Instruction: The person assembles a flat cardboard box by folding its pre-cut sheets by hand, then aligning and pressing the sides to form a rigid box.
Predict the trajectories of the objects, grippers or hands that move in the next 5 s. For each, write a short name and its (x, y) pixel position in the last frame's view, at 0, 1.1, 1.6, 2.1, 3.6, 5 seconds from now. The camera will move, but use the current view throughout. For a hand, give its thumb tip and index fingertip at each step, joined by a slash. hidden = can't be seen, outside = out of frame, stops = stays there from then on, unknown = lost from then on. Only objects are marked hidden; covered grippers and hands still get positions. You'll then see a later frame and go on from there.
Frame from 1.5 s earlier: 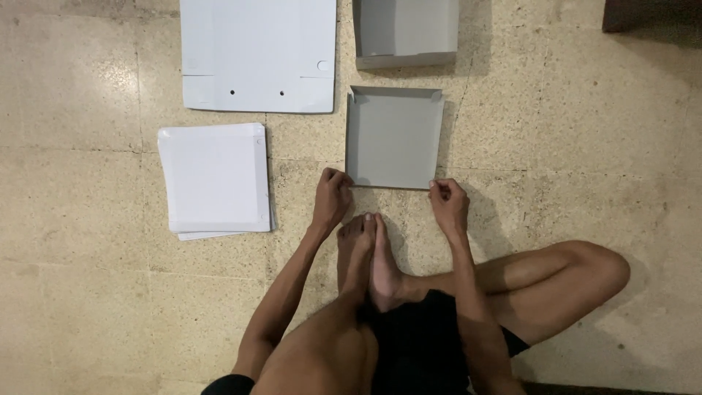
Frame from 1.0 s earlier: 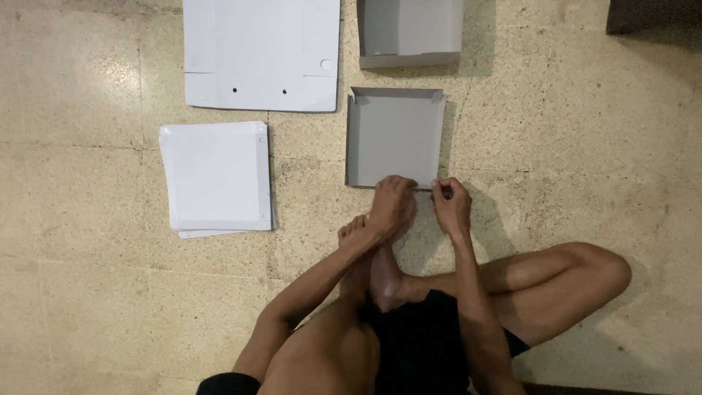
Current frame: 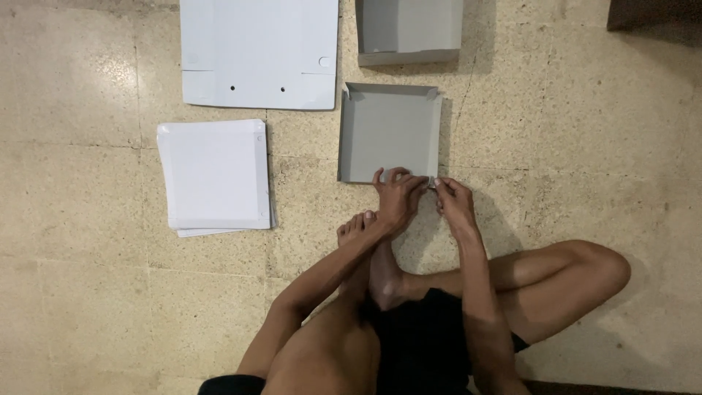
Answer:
left hand: (424, 187)/(426, 181) (420, 191)/(431, 181) (421, 191)/(426, 181) (398, 186)/(398, 170) (346, 187)/(339, 197) (345, 183)/(338, 197)
right hand: (437, 182)/(431, 186) (435, 180)/(430, 185) (432, 182)/(428, 186) (427, 184)/(428, 194) (429, 188)/(434, 204) (431, 184)/(439, 203)

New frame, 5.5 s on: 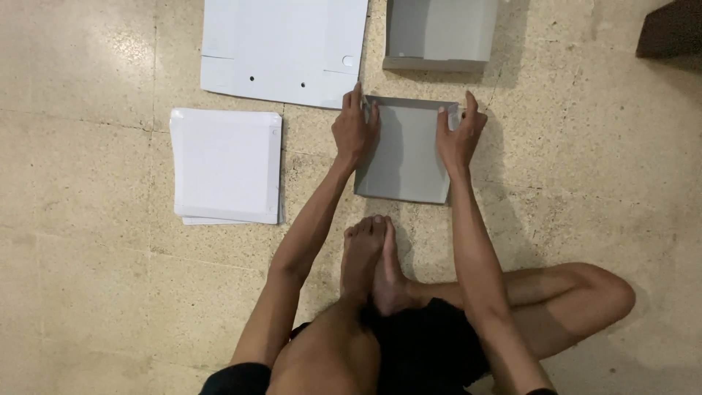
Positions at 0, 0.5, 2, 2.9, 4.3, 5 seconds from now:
shallow grey cardboard box lid: (406, 150) (404, 152) (406, 157) (397, 159) stops
left hand: (372, 104)/(359, 85) (362, 108)/(364, 101) (376, 113)/(366, 102) (450, 127)/(450, 123) (443, 135)/(451, 128) (367, 111)/(361, 98)
right hand: (442, 109)/(467, 94) (448, 117)/(452, 108) (457, 119)/(455, 127) (453, 132)/(451, 129) (454, 130)/(448, 132) (446, 128)/(448, 139)

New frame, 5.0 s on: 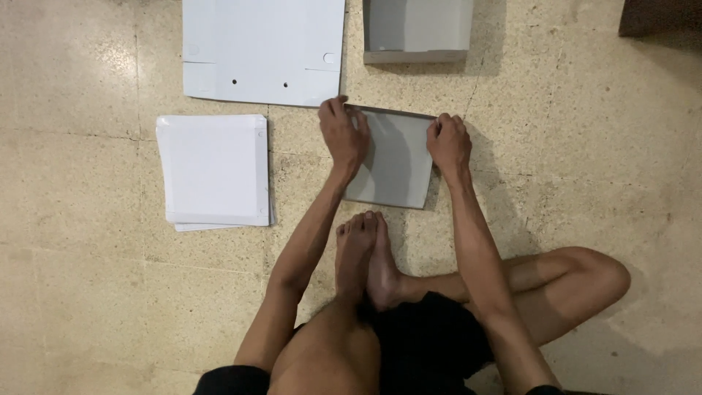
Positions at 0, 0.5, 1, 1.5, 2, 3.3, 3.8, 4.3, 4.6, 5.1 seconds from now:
shallow grey cardboard box lid: (387, 157) (387, 159) (403, 145) (399, 136) (398, 143) (404, 136) stops
left hand: (355, 111)/(349, 98) (342, 116)/(342, 120) (385, 87)/(387, 88) (458, 116)/(461, 118) (440, 182)/(446, 178) (432, 194)/(434, 187) stops
right hand: (436, 124)/(439, 135) (436, 122)/(438, 133) (463, 135)/(464, 133) (419, 194)/(418, 195) (417, 214)/(416, 219) (440, 184)/(438, 185) stops

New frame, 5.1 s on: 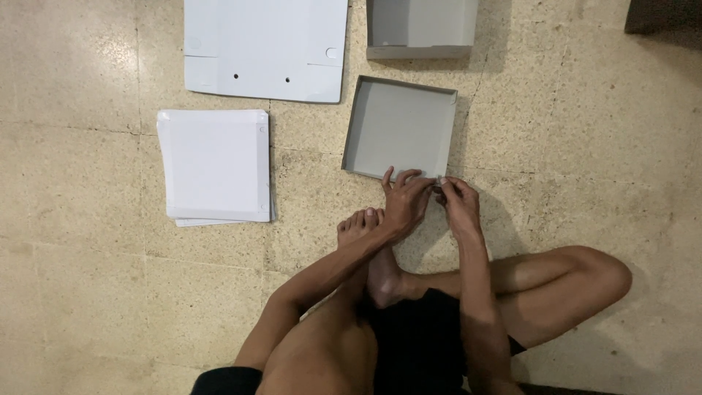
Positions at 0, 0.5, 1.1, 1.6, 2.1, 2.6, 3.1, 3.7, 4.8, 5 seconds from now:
left hand: (430, 188)/(435, 181) (427, 187)/(435, 176) (429, 190)/(436, 181) (429, 190)/(437, 180) (428, 185)/(435, 182) (430, 184)/(435, 177) (417, 172)/(422, 165) (352, 179)/(347, 187) (354, 182)/(347, 193) (354, 183)/(346, 193)
right hand: (443, 180)/(438, 181) (440, 177)/(438, 182) (439, 178)/(435, 182) (439, 181)/(435, 184) (437, 186)/(436, 184) (440, 185)/(439, 185) (435, 188)/(440, 196) (439, 186)/(445, 198) stops

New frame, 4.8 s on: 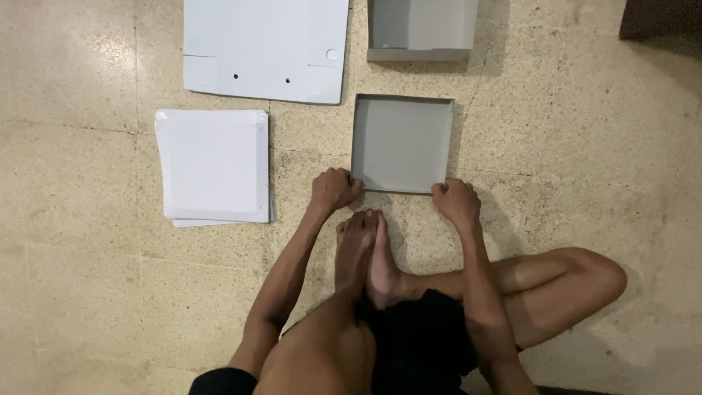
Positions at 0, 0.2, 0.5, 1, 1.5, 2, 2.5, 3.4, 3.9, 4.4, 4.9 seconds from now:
shallow grey cardboard box lid: (403, 144) (402, 145) (403, 145) (404, 144) (403, 145) (403, 146) (406, 144) (406, 142) (407, 141) (408, 132) (386, 127)
left hand: (353, 184)/(346, 195) (353, 184)/(344, 194) (354, 183)/(347, 192) (349, 179)/(346, 188) (348, 180)/(346, 190) (347, 180)/(345, 188) (361, 181)/(349, 196) (360, 184)/(359, 177) (360, 184)/(360, 175) (359, 178)/(332, 157) (361, 162)/(337, 149)
right hand: (440, 188)/(444, 204) (440, 190)/(444, 205) (441, 190)/(440, 205) (441, 190)/(440, 204) (440, 192)/(441, 207) (440, 190)/(440, 205) (446, 183)/(447, 198) (438, 192)/(443, 179) (440, 191)/(443, 181) (437, 194)/(441, 186) (401, 216)/(398, 201)

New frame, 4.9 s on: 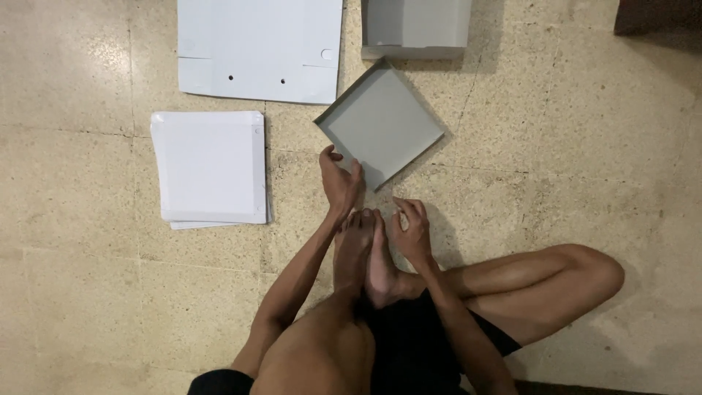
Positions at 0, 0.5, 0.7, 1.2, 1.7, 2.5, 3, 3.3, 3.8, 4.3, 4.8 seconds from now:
shallow grey cardboard box lid: (380, 125) (405, 143) (403, 142) (401, 140) (403, 137) (404, 127) (405, 140) stops
left hand: (355, 160)/(331, 148) (362, 159)/(355, 147) (367, 185)/(354, 159) (360, 186)/(357, 176) (357, 185)/(356, 174) (370, 165)/(358, 150) (362, 163)/(355, 151) (369, 190)/(356, 165) (362, 187)/(359, 177) (360, 183)/(356, 179) (355, 180)/(347, 194)
right hand: (396, 213)/(393, 199) (434, 197)/(451, 180) (436, 191)/(447, 176) (434, 188)/(438, 177) (437, 188)/(441, 177) (399, 213)/(396, 202) (442, 192)/(466, 172) (441, 193)/(453, 177) (439, 187)/(441, 179) (439, 189)/(443, 181) (439, 188)/(445, 204)

